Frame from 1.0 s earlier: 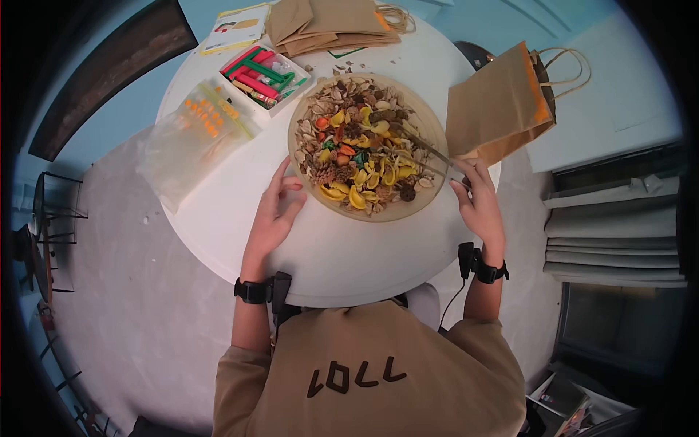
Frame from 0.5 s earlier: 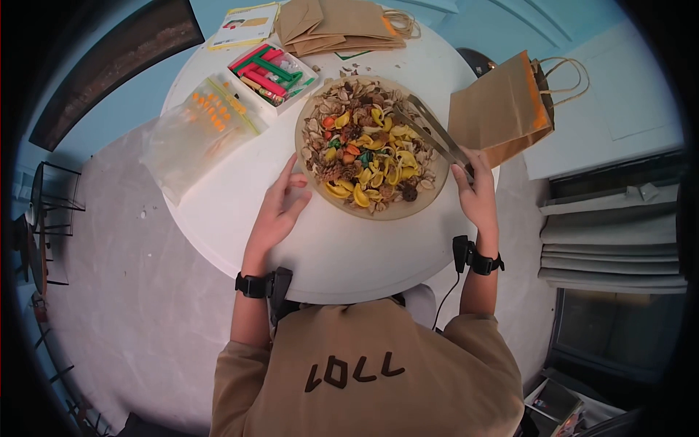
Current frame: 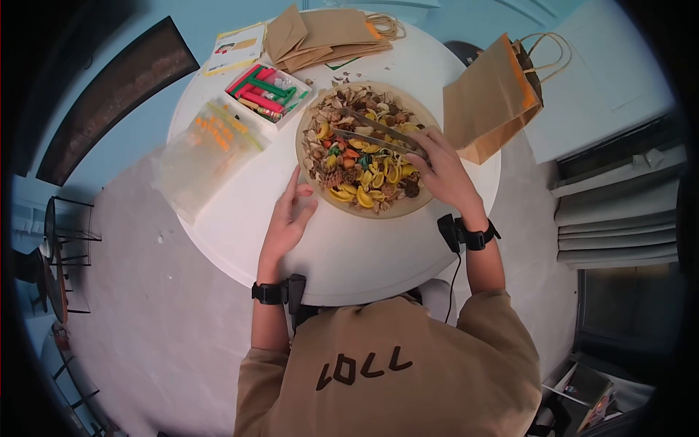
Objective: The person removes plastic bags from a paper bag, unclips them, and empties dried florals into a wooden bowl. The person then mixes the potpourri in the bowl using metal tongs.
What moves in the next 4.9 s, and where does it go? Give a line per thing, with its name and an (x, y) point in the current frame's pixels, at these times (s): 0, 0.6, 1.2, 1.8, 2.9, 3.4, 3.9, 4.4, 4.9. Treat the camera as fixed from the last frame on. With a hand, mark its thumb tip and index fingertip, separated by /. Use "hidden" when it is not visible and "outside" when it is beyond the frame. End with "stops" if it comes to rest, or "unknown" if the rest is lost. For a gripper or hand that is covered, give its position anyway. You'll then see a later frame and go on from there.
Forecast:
metal tongs: (382, 133) (427, 139) (390, 176) (433, 164) (368, 163) (372, 170) (407, 175) (430, 170) (438, 193)
right hand: (412, 157)/(409, 134) (450, 167)/(452, 149) (406, 211)/(398, 184) (445, 196)/(449, 171) (398, 185)/(398, 161) (400, 196)/(402, 173) (432, 207)/(434, 184) (445, 204)/(451, 182) (454, 218)/(458, 199)

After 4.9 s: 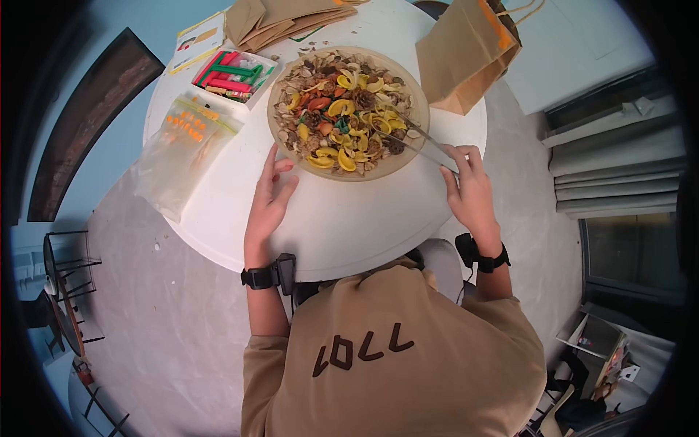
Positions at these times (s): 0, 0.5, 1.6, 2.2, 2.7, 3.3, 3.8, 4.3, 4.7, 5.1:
metal tongs: (423, 145) (441, 127) (452, 126) (443, 155) (421, 151) (410, 159) (397, 114) (419, 115) (410, 95) (337, 68)
right hand: (444, 170)/(445, 149) (456, 156)/(459, 137) (471, 158)/(474, 139) (461, 185)/(465, 170) (434, 182)/(440, 167) (435, 192)/(439, 173) (425, 142)/(427, 125) (440, 142)/(442, 125) (441, 120)/(441, 103) (370, 75)/(372, 61)

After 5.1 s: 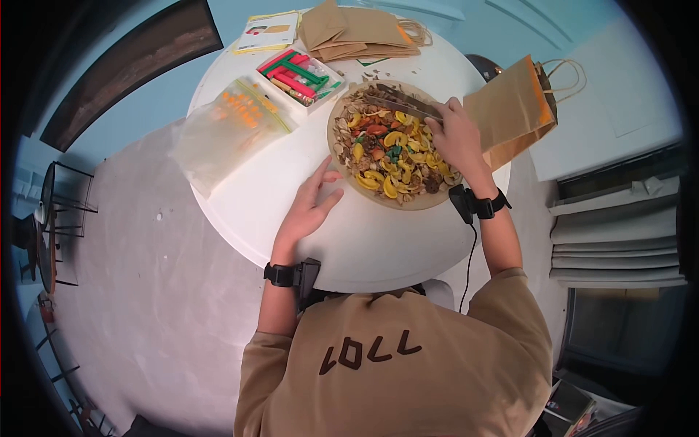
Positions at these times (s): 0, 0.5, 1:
metal tongs: (404, 104) (450, 181) (438, 165)
right hand: (431, 119)/(434, 107) (474, 205)/(477, 187) (462, 193)/(465, 173)

